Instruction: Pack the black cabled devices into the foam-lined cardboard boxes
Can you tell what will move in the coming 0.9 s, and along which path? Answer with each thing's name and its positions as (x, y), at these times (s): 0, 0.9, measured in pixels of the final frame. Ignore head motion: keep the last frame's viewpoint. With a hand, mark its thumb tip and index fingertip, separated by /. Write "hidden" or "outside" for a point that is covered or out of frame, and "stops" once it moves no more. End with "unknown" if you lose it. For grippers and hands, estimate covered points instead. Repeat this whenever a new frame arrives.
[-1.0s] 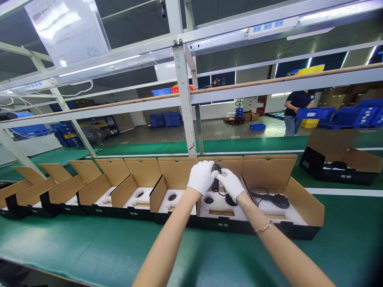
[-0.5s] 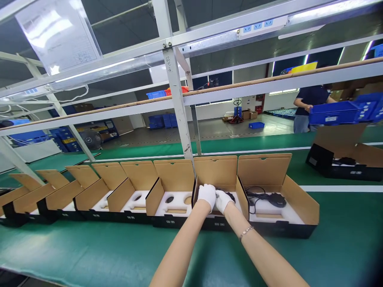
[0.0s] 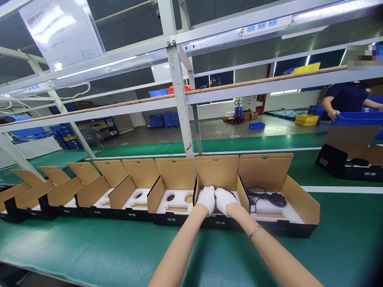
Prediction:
black round device with cable: (225, 200) (215, 191)
left hand: (217, 199)/(215, 191) (116, 196)/(116, 191)
right hand: (217, 198)/(214, 193) (221, 191)/(219, 193)

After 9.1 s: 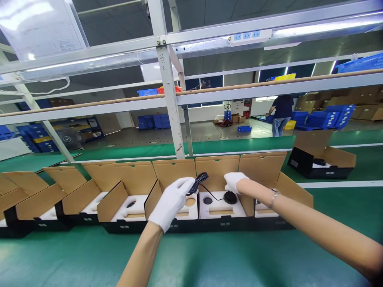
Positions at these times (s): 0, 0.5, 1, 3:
black round device with cable: (220, 191) (225, 184) (224, 191) (225, 193)
left hand: (192, 181)/(195, 183) (217, 158)/(215, 159) (219, 189)/(217, 184) (213, 197)/(209, 192)
right hand: (224, 185)/(222, 176) (219, 163)/(216, 165) (220, 179)/(219, 171) (260, 194)/(252, 190)

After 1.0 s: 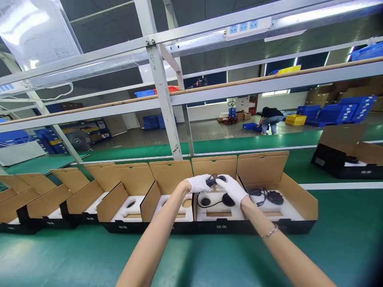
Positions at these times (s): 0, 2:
left hand: (215, 191)/(214, 185) (211, 198)/(207, 193)
right hand: (217, 181)/(217, 171) (258, 196)/(250, 192)

